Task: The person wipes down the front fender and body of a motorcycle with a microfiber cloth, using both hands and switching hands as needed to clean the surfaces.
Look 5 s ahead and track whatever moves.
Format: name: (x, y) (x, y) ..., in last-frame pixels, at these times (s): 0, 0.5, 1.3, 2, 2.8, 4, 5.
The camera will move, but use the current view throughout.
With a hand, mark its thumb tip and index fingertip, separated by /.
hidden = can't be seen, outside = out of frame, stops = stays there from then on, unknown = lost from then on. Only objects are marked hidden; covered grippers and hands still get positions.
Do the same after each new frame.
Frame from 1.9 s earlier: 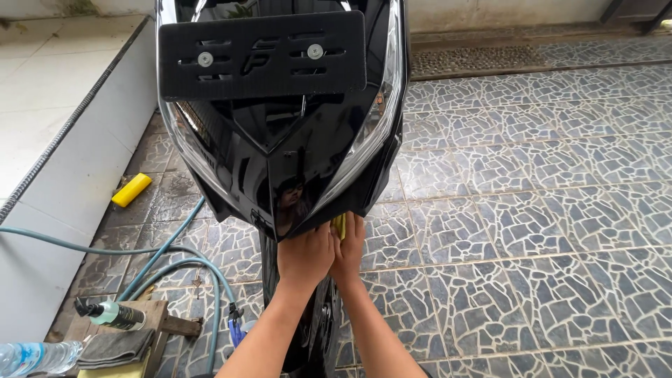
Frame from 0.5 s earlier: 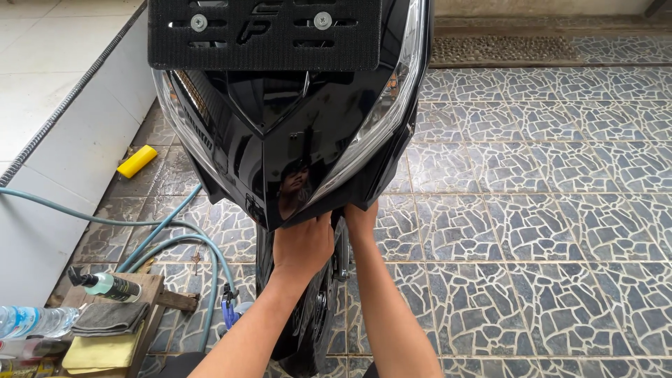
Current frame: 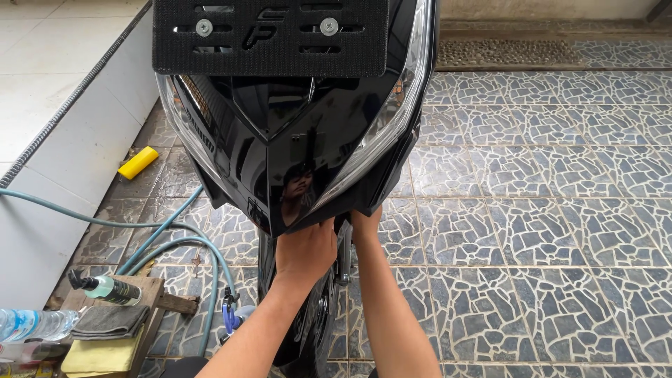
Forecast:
folded yellow-green microfiber cloth: hidden hidden (327, 252) (303, 305) (307, 310) (304, 328) (277, 198)
left hand: (329, 221)/(330, 212) (326, 213)/(326, 221) (309, 241)/(315, 215) (298, 263)/(304, 237) (310, 280)/(313, 252) (280, 335)/(279, 309) (286, 217)/(270, 175)
right hand: (356, 182)/(369, 163) (350, 194)/(364, 178) (312, 258)/(338, 234) (290, 313)/(316, 289) (299, 325)/(317, 285) (321, 329)/(332, 305) (288, 223)/(283, 186)

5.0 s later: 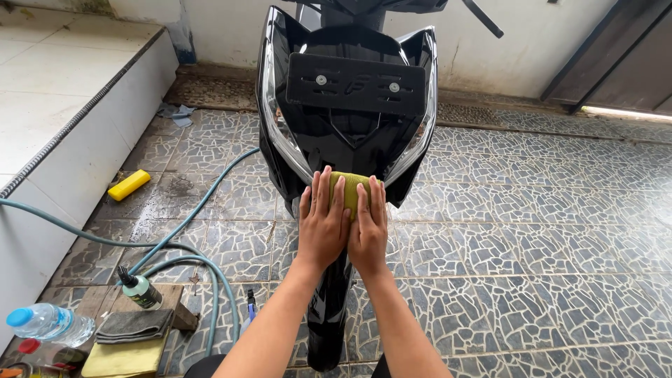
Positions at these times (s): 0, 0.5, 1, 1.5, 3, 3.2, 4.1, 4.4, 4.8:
folded yellow-green microfiber cloth: (348, 193) (354, 162) (353, 147) (354, 160) (352, 156) (353, 140) (353, 139) (350, 168) (352, 144)
left hand: (351, 207)/(344, 177) (355, 173)/(347, 144) (351, 159)/(346, 128) (351, 169)/(349, 140) (348, 166)/(347, 138) (349, 149)/(345, 121) (348, 148)/(344, 118) (345, 183)/(341, 154) (346, 153)/(342, 123)
right hand: (354, 211)/(356, 184) (362, 177)/(365, 150) (364, 161)/(364, 133) (364, 172)/(362, 145) (361, 170)/(361, 141) (364, 150)/(363, 122) (364, 151)/(364, 123) (361, 183)/(359, 156) (362, 157)/(362, 129)

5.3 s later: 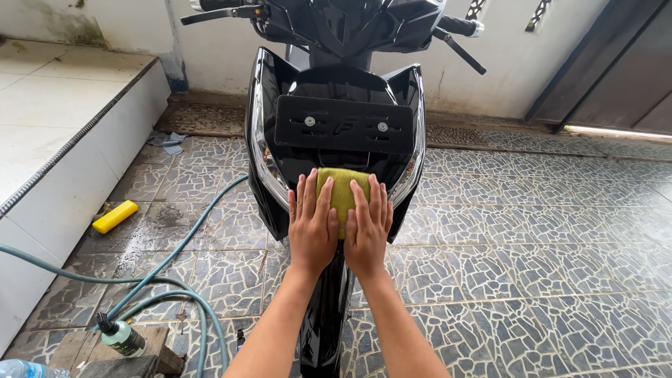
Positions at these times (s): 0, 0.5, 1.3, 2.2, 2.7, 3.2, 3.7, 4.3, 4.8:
folded yellow-green microfiber cloth: (342, 193) (343, 204) (388, 185) (379, 201) (380, 197) (385, 187) (397, 175) (394, 180) (381, 190)
left hand: (334, 208)/(331, 178) (336, 224)/(331, 193) (350, 195)/(353, 165) (351, 202)/(352, 165) stops
right hand: (351, 211)/(351, 183) (308, 231)/(327, 196) (362, 200)/(387, 169) (353, 213)/(379, 184) (353, 212)/(380, 181) (361, 200)/(386, 172) (373, 182)/(402, 154) (370, 190)/(397, 160) (355, 209)/(380, 173)

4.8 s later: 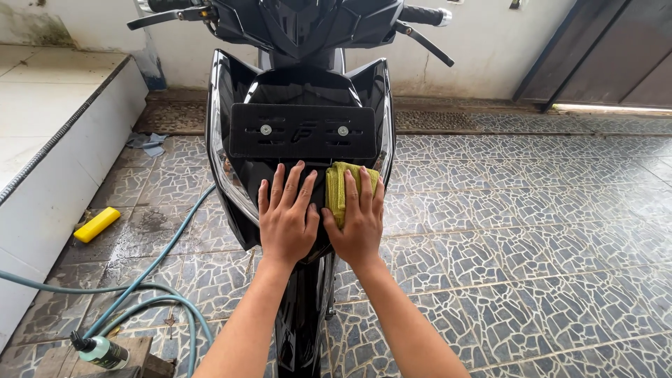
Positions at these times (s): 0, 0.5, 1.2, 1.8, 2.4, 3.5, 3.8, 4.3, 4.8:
right hand: (323, 211)/(347, 173) (314, 217)/(334, 180) (324, 211)/(345, 175) (331, 200)/(356, 165) (330, 200)/(357, 166) (324, 207)/(352, 172) (312, 214)/(339, 184) (315, 210)/(341, 183) (334, 200)/(361, 172)

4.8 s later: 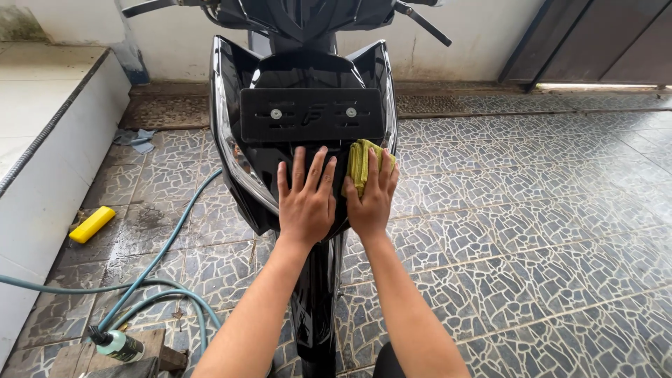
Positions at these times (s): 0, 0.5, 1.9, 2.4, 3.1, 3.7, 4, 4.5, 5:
folded yellow-green microfiber cloth: (368, 166) (393, 145) (392, 139) (395, 122) (390, 103) (391, 97) (388, 87) (387, 138) (384, 167)
left hand: (330, 189)/(335, 158) (370, 177)/(379, 146) (370, 163)/(378, 129) (377, 163)/(383, 129) (393, 158)/(386, 120) (395, 168)/(384, 123) (396, 171)/(383, 124) (387, 168)/(381, 132) (353, 190)/(367, 158)
right hand: (344, 179)/(369, 150) (375, 159)/(399, 134) (380, 155)/(400, 129) (384, 138)/(401, 111) (380, 117)/(394, 93) (380, 113)/(394, 89) (380, 97)/(392, 75) (372, 160)/(391, 129) (363, 177)/(389, 158)

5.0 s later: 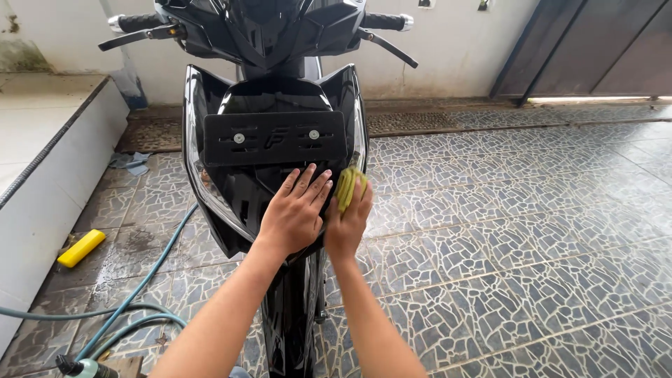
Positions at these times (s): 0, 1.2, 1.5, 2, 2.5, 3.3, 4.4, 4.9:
folded yellow-green microfiber cloth: (350, 188) (319, 236) (330, 222) (327, 223) (324, 227) (332, 217) (334, 211) (331, 216)
left hand: (316, 212)/(329, 180) (307, 215)/(327, 194) (305, 215)/(325, 197) stops
right hand: (330, 198)/(355, 180) (303, 246)/(340, 228) (315, 231)/(346, 215) (312, 235)/(340, 214) (309, 236)/(337, 215) (317, 227)/(346, 208) stops

